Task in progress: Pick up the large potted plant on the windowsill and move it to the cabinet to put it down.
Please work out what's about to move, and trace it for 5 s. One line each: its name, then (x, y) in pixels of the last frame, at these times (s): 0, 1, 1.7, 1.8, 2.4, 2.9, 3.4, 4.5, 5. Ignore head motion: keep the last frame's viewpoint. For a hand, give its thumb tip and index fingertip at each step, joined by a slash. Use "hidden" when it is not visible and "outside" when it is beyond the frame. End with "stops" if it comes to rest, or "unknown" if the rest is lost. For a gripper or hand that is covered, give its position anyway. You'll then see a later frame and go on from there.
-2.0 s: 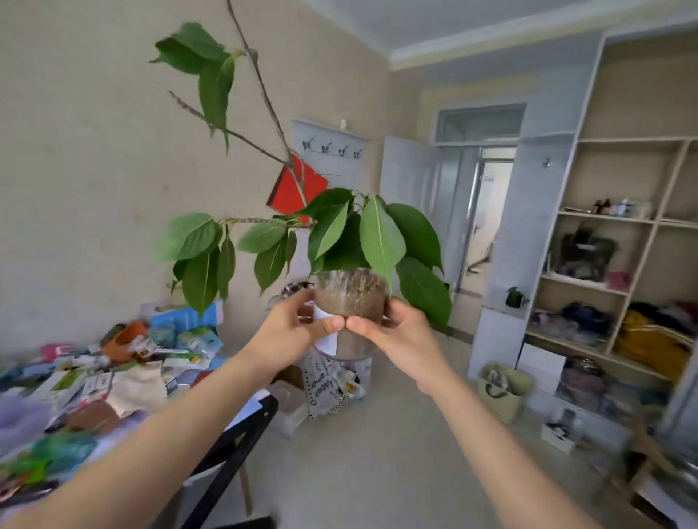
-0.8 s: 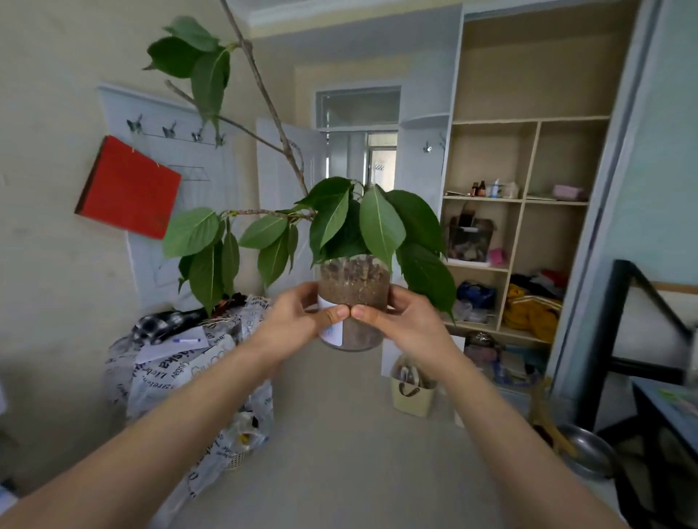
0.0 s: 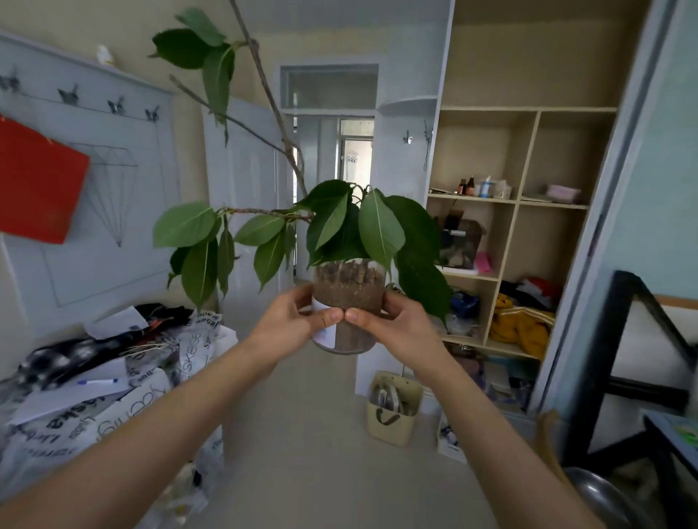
large leafy plant in clear pot: (348, 282) (325, 226) (329, 217) (330, 215) (324, 204) (326, 199) (336, 194) (355, 198) (373, 197)
left hand: (342, 310)/(337, 291) (320, 236)/(316, 229) (325, 225)/(323, 220) (326, 223)/(324, 218) (321, 211)/(320, 207) (323, 204)/(323, 201) (333, 200)/(333, 197) (350, 200)/(354, 200) (369, 200)/(371, 198)
right hand: (347, 310)/(357, 290) (323, 236)/(332, 231) (328, 224)/(334, 220) (328, 221)/(335, 218) (322, 210)/(329, 206) (324, 203)/(331, 201) (334, 198)/(340, 196) (353, 201)/(359, 201) (369, 199)/(377, 199)

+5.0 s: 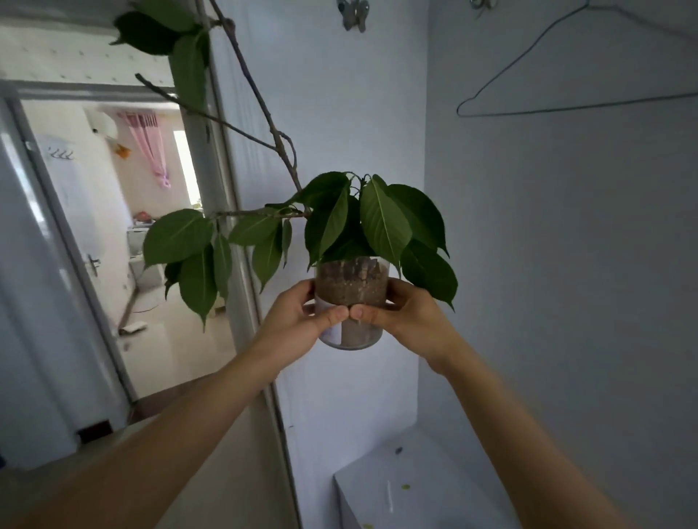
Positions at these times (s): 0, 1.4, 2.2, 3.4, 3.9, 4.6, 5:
large leafy plant in clear pot: (351, 279) (468, 268) (459, 328) (450, 434) (447, 453) (441, 472) (440, 476)
left hand: (345, 306)/(334, 282) (454, 286)/(459, 266) (440, 345)/(446, 320) (435, 447)/(443, 421) (434, 464)/(442, 442) (427, 483)/(431, 462) (427, 489)/(432, 465)
right hand: (352, 304)/(364, 281) (454, 287)/(489, 277) (442, 345)/(480, 337) (441, 451)/(458, 448) (436, 469)/(455, 464) (430, 485)/(451, 478) (427, 489)/(444, 482)

